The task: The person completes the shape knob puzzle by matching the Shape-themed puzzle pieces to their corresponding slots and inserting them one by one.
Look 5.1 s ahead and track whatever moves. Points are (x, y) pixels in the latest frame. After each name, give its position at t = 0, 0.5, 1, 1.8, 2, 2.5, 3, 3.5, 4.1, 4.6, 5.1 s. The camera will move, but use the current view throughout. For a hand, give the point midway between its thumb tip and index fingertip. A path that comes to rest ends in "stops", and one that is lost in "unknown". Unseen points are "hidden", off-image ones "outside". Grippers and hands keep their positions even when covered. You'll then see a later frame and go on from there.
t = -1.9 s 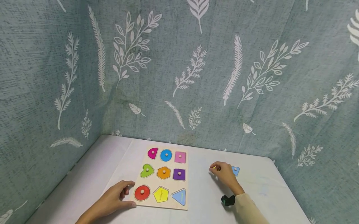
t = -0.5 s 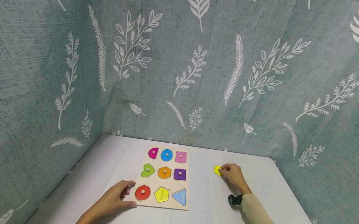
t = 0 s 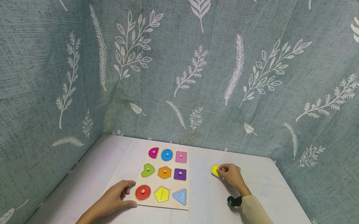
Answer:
yellow pentagon puzzle piece: (217, 171) (208, 172) (200, 175) (185, 179) (180, 181) (169, 187) (163, 192) stops
right hand: (213, 169) (205, 170) (196, 173) (182, 177) (177, 180) (166, 186) (160, 191) (157, 193) (158, 193) (173, 183) (193, 172)

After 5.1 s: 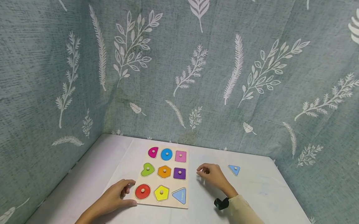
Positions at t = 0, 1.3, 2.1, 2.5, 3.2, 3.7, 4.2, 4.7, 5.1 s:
light blue triangle puzzle piece: (234, 169) hidden (234, 169) (234, 169) (227, 171) (216, 173) (207, 176) (197, 179) (188, 185)
right hand: (192, 171) (225, 165) (231, 169) (230, 169) (224, 170) (213, 171) (204, 174) (194, 177) (185, 183)

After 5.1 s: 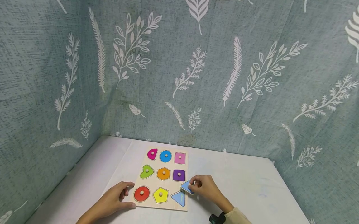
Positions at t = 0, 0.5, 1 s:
light blue triangle puzzle piece: (187, 187) (180, 195) (178, 198)
right hand: (185, 185) (178, 192) (175, 196)

